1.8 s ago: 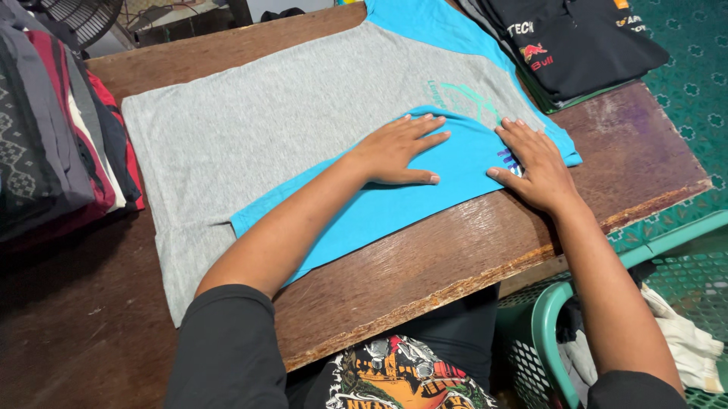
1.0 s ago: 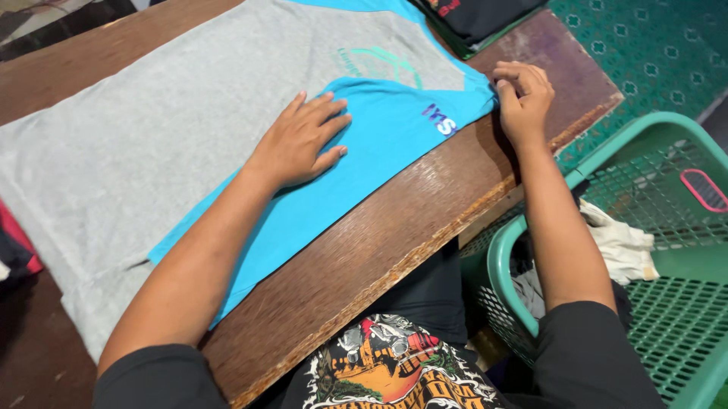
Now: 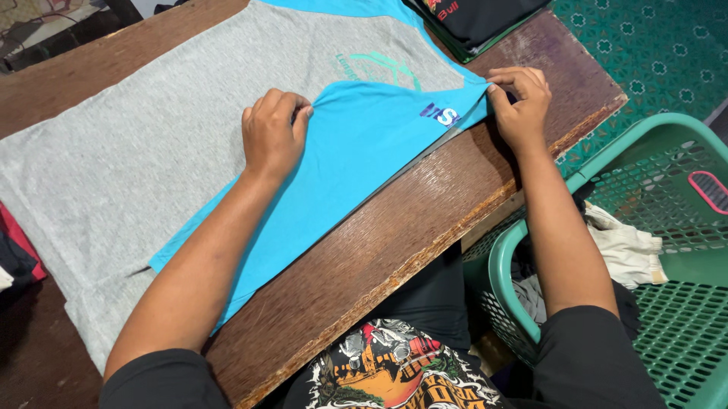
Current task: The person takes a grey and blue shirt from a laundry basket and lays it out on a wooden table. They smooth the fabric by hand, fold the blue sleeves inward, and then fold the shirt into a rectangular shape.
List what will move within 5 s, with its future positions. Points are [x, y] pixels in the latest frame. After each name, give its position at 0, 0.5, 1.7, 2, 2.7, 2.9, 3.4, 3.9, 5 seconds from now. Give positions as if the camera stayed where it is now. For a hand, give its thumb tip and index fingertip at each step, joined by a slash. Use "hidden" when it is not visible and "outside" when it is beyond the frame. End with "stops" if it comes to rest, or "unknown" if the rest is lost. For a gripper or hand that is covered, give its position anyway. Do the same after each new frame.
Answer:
grey and blue long-sleeved shirt: [233, 153] [247, 145] [250, 147] [247, 147] [252, 147] [249, 146] [252, 146] [245, 143] [251, 141]
left hand: [310, 113]/[305, 112] [357, 166]/[356, 129] [361, 187]/[359, 127] [361, 187]/[359, 127] [360, 188]/[359, 125] [346, 201]/[345, 137] [303, 239]/[299, 172] [301, 242]/[297, 171] unknown
right hand: [490, 90]/[491, 86] [499, 95]/[492, 93] [495, 105]/[485, 110] [461, 107]/[459, 92] [405, 149]/[407, 93] [406, 149]/[407, 93] [402, 148]/[403, 93] [308, 182]/[300, 128] [340, 141]/[349, 90]

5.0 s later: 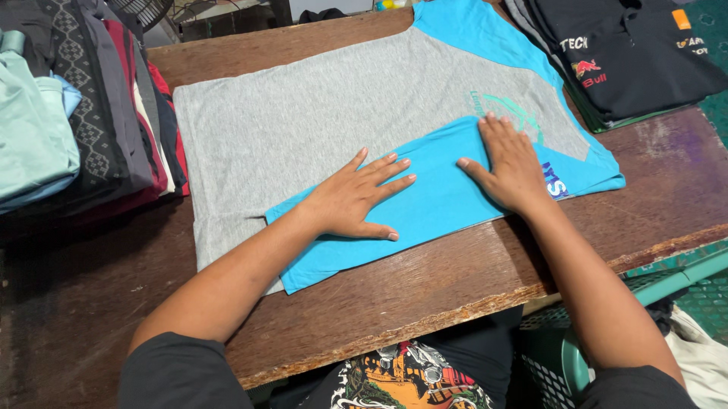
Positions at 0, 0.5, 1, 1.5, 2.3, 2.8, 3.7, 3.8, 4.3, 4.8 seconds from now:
right hand: [460, 163]/[482, 120] [446, 182]/[459, 132] [463, 167]/[483, 125] [437, 193]/[446, 142] [461, 170]/[476, 126] [471, 165]/[490, 122] [452, 178]/[463, 132] [458, 173]/[469, 130] [484, 149]/[505, 112] [487, 152]/[505, 115]

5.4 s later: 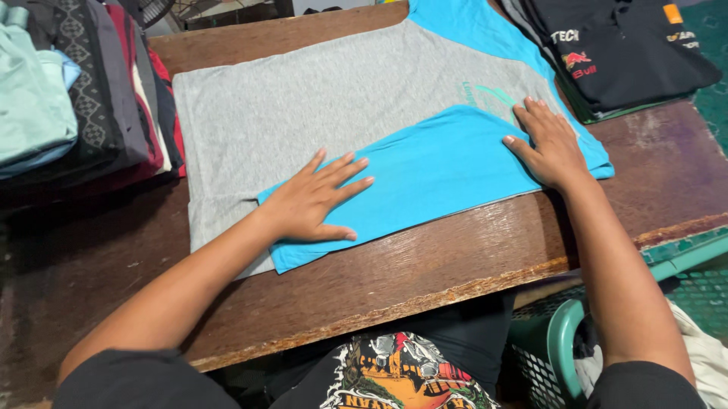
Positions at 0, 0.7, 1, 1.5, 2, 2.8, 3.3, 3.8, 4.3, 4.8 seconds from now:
grey and blue long-sleeved shirt: [373, 124] [373, 136] [373, 136] [375, 139] [371, 136] [373, 137] [371, 130] stops
left hand: [355, 242]/[370, 179] [264, 211]/[256, 191] [258, 194]/[253, 189] [284, 218]/[267, 214] [274, 237]/[261, 229] [276, 191]/[260, 195] [283, 203]/[277, 193] [277, 187]/[272, 175] [279, 189]/[276, 182] [282, 207]/[281, 200]
right hand: [506, 141]/[517, 106] [505, 140]/[516, 105] [505, 140]/[517, 104] [504, 141]/[516, 107] [505, 139]/[516, 104] [422, 180]/[416, 141] [322, 291]/[295, 252] [322, 288]/[296, 254] [324, 291]/[292, 259] [323, 293]/[289, 267]

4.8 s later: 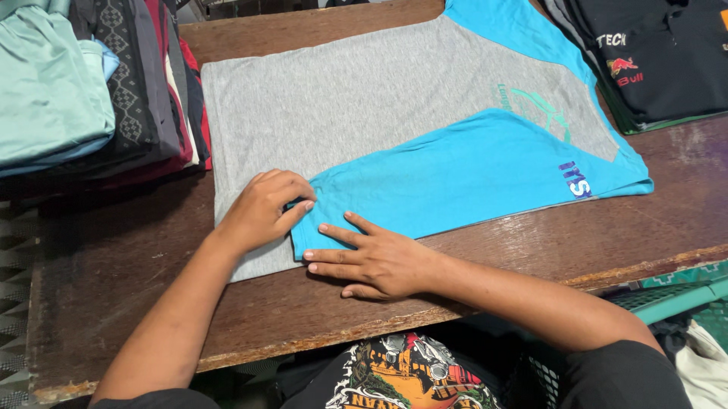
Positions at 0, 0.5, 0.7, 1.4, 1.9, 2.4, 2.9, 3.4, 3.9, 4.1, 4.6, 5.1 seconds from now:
grey and blue long-sleeved shirt: [404, 134] [405, 134] [405, 133] [405, 134] [404, 132] [406, 132] [411, 135] [420, 138] [414, 135] [408, 136] [410, 149] [415, 154]
left hand: [309, 206]/[308, 199] [300, 245]/[303, 202] [306, 234]/[303, 203] [335, 246]/[336, 183] [335, 246]/[335, 182] [338, 251]/[338, 182] [334, 254]/[339, 183] [347, 218]/[353, 159] [375, 139]/[364, 93] [364, 129]/[352, 88] [298, 77]/[290, 70] [279, 80]/[282, 64]
right hand: [343, 297]/[311, 267] [346, 288]/[322, 262] [354, 253]/[344, 231] [351, 241]/[350, 215] [405, 227]/[407, 167] [535, 181]/[555, 133] [540, 194]/[561, 141] [544, 168]/[566, 119] [534, 106]/[556, 73] [535, 89]/[547, 79] [558, 48]/[562, 49] [549, 42]/[561, 34]

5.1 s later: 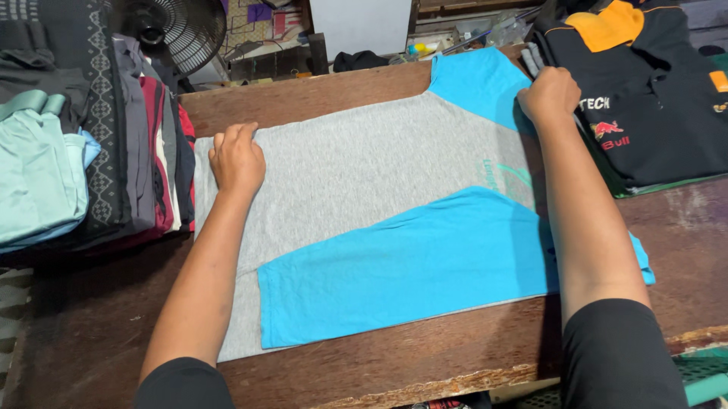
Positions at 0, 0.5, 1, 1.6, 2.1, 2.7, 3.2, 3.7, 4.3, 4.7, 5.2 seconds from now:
grey and blue long-sleeved shirt: [392, 209] [393, 207] [399, 228] [394, 237] [393, 243] [395, 242] [404, 238] [414, 247] [426, 239] [404, 233] [408, 256]
left hand: [252, 142]/[255, 126] [249, 137]/[251, 133] [232, 224]/[233, 217] [221, 255]/[214, 246] [202, 259]/[199, 257] [199, 274]/[195, 273] [245, 233]/[223, 245] [560, 155]/[579, 147] [510, 77]/[507, 74] [372, 56]/[367, 60] outside/[362, 396]
right hand: [528, 93]/[540, 84] [543, 75]/[548, 78] [581, 145]/[593, 131] [561, 169]/[577, 157] [584, 184]/[595, 175] [586, 184]/[596, 175] [582, 176]/[593, 172] [590, 175]/[601, 172] [599, 172]/[607, 171] [591, 179]/[600, 174] [589, 184]/[580, 183]

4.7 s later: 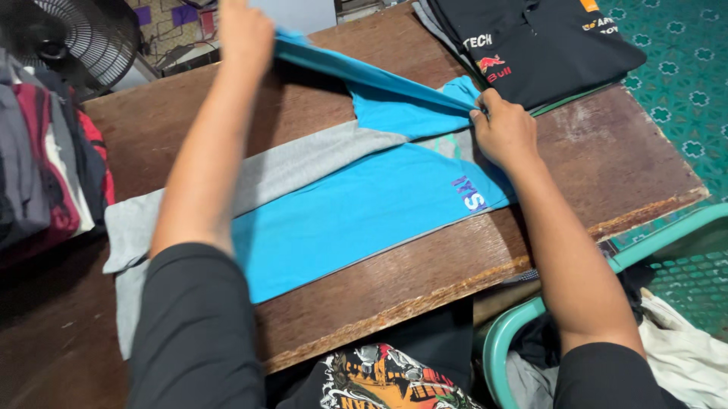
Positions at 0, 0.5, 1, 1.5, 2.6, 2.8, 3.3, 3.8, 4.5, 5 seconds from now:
grey and blue long-sleeved shirt: [324, 199] [306, 204] [290, 212] [307, 198] [314, 210] [335, 202] [332, 208] [334, 207] stops
left hand: [262, 32]/[258, 38] [250, 382]/[260, 339] outside/[401, 372] [271, 190]/[265, 165] [384, 145]/[391, 128] [430, 120]/[438, 96] [422, 112]/[429, 77] [416, 104]/[422, 74] [417, 104]/[422, 81] [429, 147]/[423, 80]
right hand: [472, 111]/[480, 105] [474, 117]/[468, 119] [481, 103]/[482, 101] [490, 158]/[502, 164] [492, 160]/[513, 144] [494, 150]/[510, 133] [470, 95]/[484, 88] [451, 65]/[456, 52] [456, 57]/[456, 51] [455, 148]/[451, 133]

